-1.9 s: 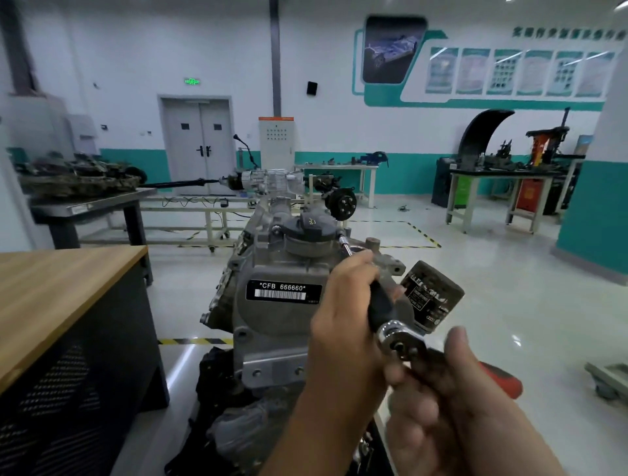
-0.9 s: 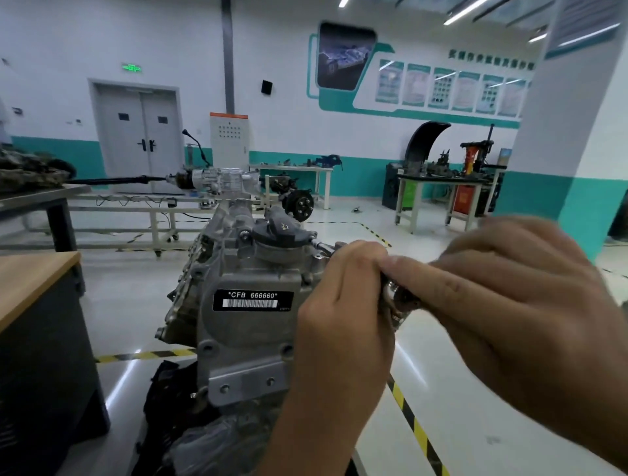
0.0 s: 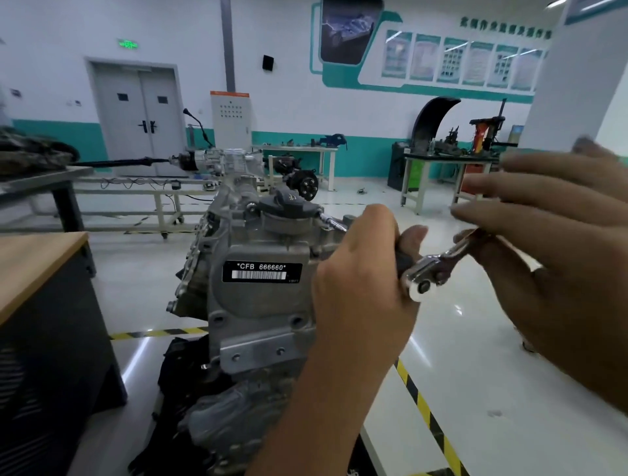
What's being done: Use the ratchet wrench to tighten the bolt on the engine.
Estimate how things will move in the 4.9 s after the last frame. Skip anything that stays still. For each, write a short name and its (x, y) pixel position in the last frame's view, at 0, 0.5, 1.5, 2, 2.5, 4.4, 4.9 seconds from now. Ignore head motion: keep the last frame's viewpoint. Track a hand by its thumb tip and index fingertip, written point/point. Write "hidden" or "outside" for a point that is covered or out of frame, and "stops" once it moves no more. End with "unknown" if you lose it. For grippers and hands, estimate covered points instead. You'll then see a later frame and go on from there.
red-handled ratchet wrench with black-grip socket extension: (416, 279) (422, 275) (403, 244) hidden hidden (357, 226) (389, 255)
left hand: (419, 219)/(390, 249) (415, 225)/(390, 243) (365, 234)/(370, 220) unknown
right hand: (475, 227)/(458, 212) (444, 289)/(430, 283) (434, 250)/(419, 248) unknown

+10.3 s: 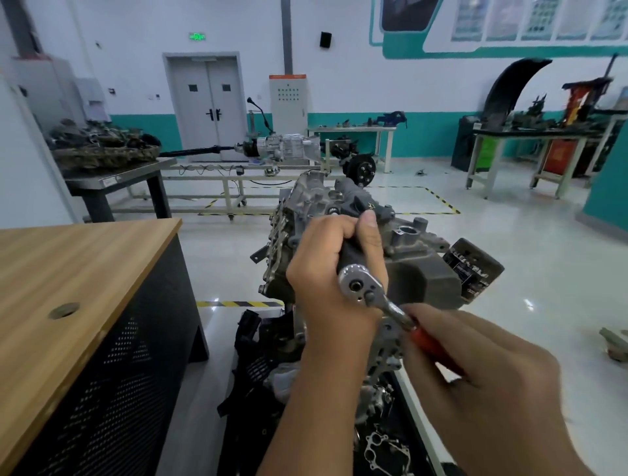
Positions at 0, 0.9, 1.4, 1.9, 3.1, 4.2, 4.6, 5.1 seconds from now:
red-handled ratchet wrench with black-grip socket extension: (355, 277) (370, 273) (393, 290) (387, 269) (395, 297) (390, 297) (391, 301) (382, 287)
left hand: (354, 215)/(355, 246) (379, 225)/(374, 220) (376, 262)/(397, 264) (369, 233)/(388, 248) (381, 240)/(390, 265) (385, 234)/(384, 227) (385, 226)/(381, 238) (352, 204)/(374, 220)
right hand: (407, 321)/(395, 305) (416, 305)/(411, 295) (436, 286)/(441, 264) (461, 259)/(456, 232) (455, 301)/(441, 284) (445, 307)/(438, 301) (463, 297)/(452, 283) (432, 321)/(429, 306)

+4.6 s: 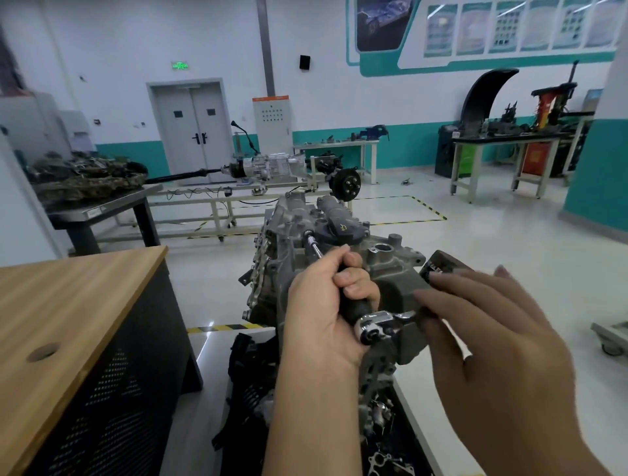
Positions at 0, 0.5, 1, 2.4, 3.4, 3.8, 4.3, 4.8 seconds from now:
red-handled ratchet wrench with black-grip socket extension: (365, 323) (355, 309) (362, 292) (360, 298) (362, 330) (360, 315) (352, 280) (331, 314)
left hand: (356, 247)/(352, 260) (322, 229)/(343, 244) (339, 244)/(350, 255) (343, 243)/(349, 259) (356, 263)/(353, 269) (335, 244)/(352, 249) (324, 247)/(357, 268) (315, 289)/(355, 296)
right hand: (432, 315)/(422, 300) (404, 341)/(402, 325) (383, 346)/(389, 332) (405, 298)/(390, 294) (383, 351)/(379, 342) (371, 360)/(374, 305) (344, 280)/(366, 284) (309, 300)/(314, 271)

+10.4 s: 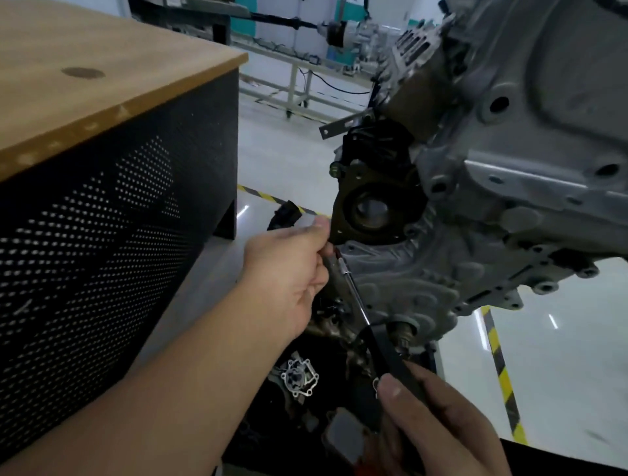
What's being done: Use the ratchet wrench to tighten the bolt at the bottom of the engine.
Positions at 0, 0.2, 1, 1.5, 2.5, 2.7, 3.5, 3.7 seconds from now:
red-handled ratchet wrench with black-grip socket extension: (392, 371) (384, 358) (439, 369) (437, 368) (441, 372) (438, 370) (457, 354) (459, 363)
left hand: (329, 225)/(330, 237) (341, 229)/(337, 240) (408, 230)/(408, 234) (413, 229)/(408, 238) (412, 227)/(409, 236) (413, 227)/(410, 237) (413, 237)/(407, 238) (408, 238)/(400, 234)
right hand: (372, 398)/(359, 373) (326, 384)/(348, 360) (388, 375)/(402, 351) (400, 378)/(404, 354) unknown

